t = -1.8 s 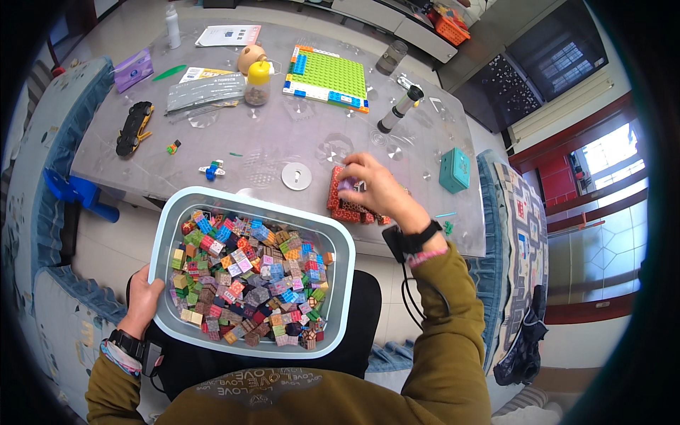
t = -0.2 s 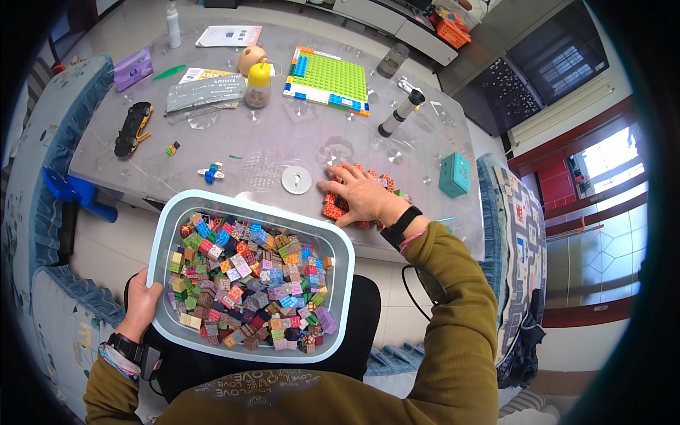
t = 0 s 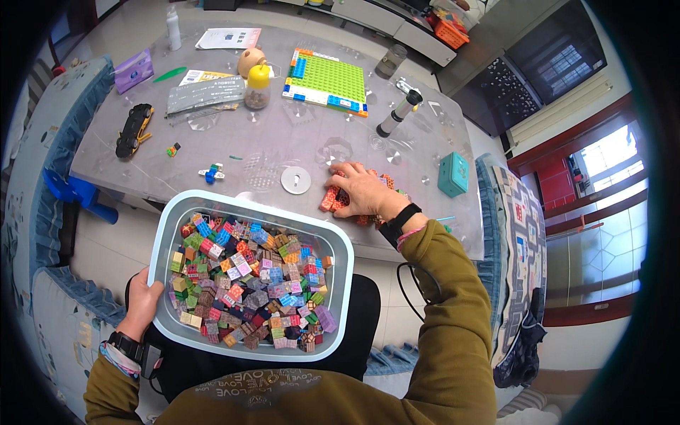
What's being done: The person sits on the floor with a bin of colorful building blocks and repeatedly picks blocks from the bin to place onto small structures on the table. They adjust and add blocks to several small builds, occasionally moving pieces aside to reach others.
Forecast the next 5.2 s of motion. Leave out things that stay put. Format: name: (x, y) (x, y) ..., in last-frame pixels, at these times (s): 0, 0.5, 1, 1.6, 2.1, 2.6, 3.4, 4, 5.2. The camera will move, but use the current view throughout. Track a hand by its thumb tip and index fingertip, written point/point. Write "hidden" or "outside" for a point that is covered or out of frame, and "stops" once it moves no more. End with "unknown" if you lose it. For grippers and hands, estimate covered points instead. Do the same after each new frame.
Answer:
bunch of red-orange blocks: (336, 199) (334, 195) (329, 191) (334, 185) (314, 281) stops
bunch of brown and purple blocks: hidden hidden hidden hidden (363, 181) (351, 200) (348, 196) (327, 224) (281, 253)
right hand: (338, 216)/(329, 185) (338, 217)/(330, 177) (337, 207)/(325, 179) (338, 201)/(332, 171) (342, 271)/(327, 215) (355, 224)/(338, 185) (358, 211)/(341, 187) (332, 250)/(318, 220) (341, 257)/(328, 231)

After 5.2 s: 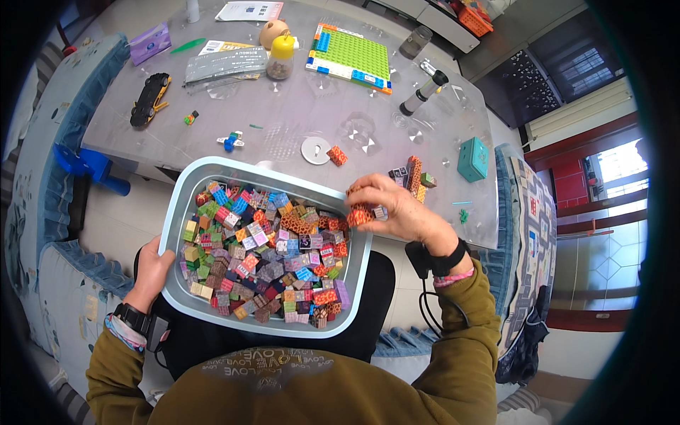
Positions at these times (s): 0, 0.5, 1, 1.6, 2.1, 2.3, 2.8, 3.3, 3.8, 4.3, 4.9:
bunch of red and brown patterned blocks: (363, 215) (345, 252) (345, 252) (345, 252) (345, 252) (345, 252) (345, 252) hidden hidden hidden hidden
yellow-orange patterned block cluster: (423, 188) (423, 188) (423, 188) (423, 188) (420, 187) (419, 175) (419, 170) (418, 169) (249, 204) (191, 248) (191, 248)
long orange-brown patterned block strip: (413, 174) (413, 174) (413, 174) (413, 174) (413, 174) (413, 174) (413, 174) (413, 174) (413, 174) (413, 174) (412, 153)
left hand: (169, 255)/(178, 240) (171, 252)/(178, 236) (173, 255)/(181, 239) (173, 252)/(180, 236) (168, 251)/(176, 240) (167, 252)/(174, 241) (167, 253)/(174, 242) (170, 251)/(176, 237) (181, 248)/(187, 233) (177, 251)/(182, 232) (169, 252)/(176, 236)
right hand: (360, 232)/(349, 204) (361, 200)/(356, 169) (344, 171)/(337, 155) (404, 169)/(409, 142) (412, 212)/(418, 164) (408, 196)/(414, 152) (408, 189)/(414, 147) (408, 181)/(415, 149) (250, 229)/(241, 188) (266, 211)/(255, 169) (402, 161)/(414, 144)

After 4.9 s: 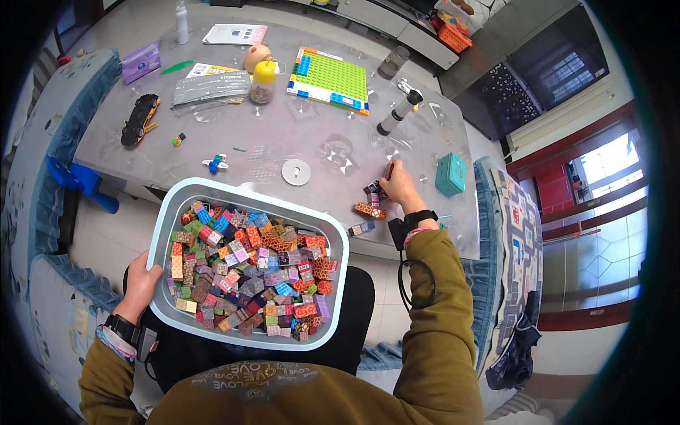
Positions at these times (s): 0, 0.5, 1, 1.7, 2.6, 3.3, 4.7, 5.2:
long orange-brown patterned block strip: (389, 171) (394, 168) (377, 171) (206, 214) (195, 214) hidden hidden hidden
gray and purple block strip: (361, 228) (361, 228) (361, 228) hidden (359, 228) (366, 199) (368, 192) (367, 191)
bunch of orange and black blocks: (370, 210) (370, 210) (370, 210) (370, 210) (364, 206) (360, 189) stops
left hand: (157, 269)/(163, 254) (158, 271)/(164, 256) (162, 267)/(166, 253) (173, 264)/(175, 253) (157, 267)/(163, 252) stops
right hand: (380, 180)/(392, 162) (390, 179)/(396, 159) (376, 185)/(380, 158) (222, 223)/(199, 204) (351, 233)/(362, 200) (354, 203)/(365, 172) (364, 196)/(364, 176) (363, 194)/(365, 176)

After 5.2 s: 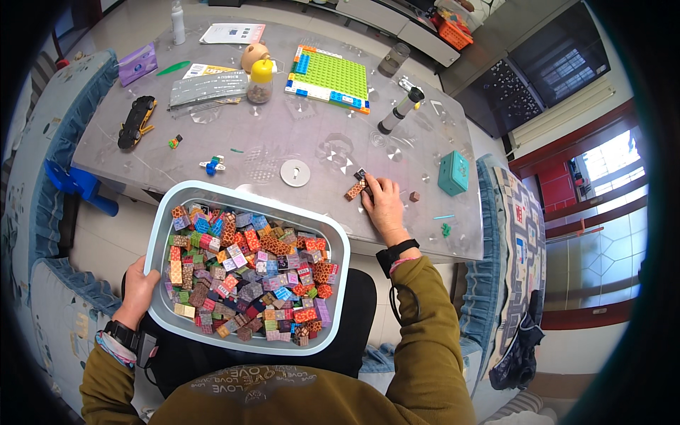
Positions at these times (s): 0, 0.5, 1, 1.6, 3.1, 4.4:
gray and purple block strip: (369, 191) (385, 192) (289, 245) hidden hidden hidden
small brown cube: (414, 197) (414, 197) (414, 197) (414, 197) (414, 197) (289, 287)
right hand: (365, 194)/(366, 176) (374, 193)/(379, 175) (296, 248)/(295, 208) (350, 202)/(351, 185) (416, 187)/(423, 175) (300, 289)/(299, 276)

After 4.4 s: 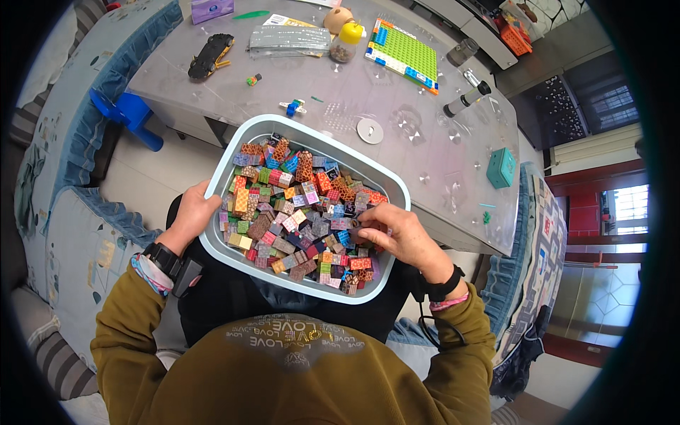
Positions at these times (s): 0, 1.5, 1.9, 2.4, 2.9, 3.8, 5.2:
tiny teal stick: (317, 99) (317, 99) (317, 99) (317, 99) (317, 99) hidden (488, 211)
left hand: (217, 200)/(224, 188) (214, 204)/(223, 191) (214, 212)/(223, 201) (223, 213)/(229, 201) (226, 214)/(230, 203) (216, 222)/(222, 208) (202, 212)/(208, 201)
right hand: (362, 236)/(364, 224) (397, 218)/(408, 199) (402, 214)/(411, 195) (397, 210)/(405, 196) (363, 110)/(363, 106) (370, 113)/(371, 111) (484, 212)/(490, 211)

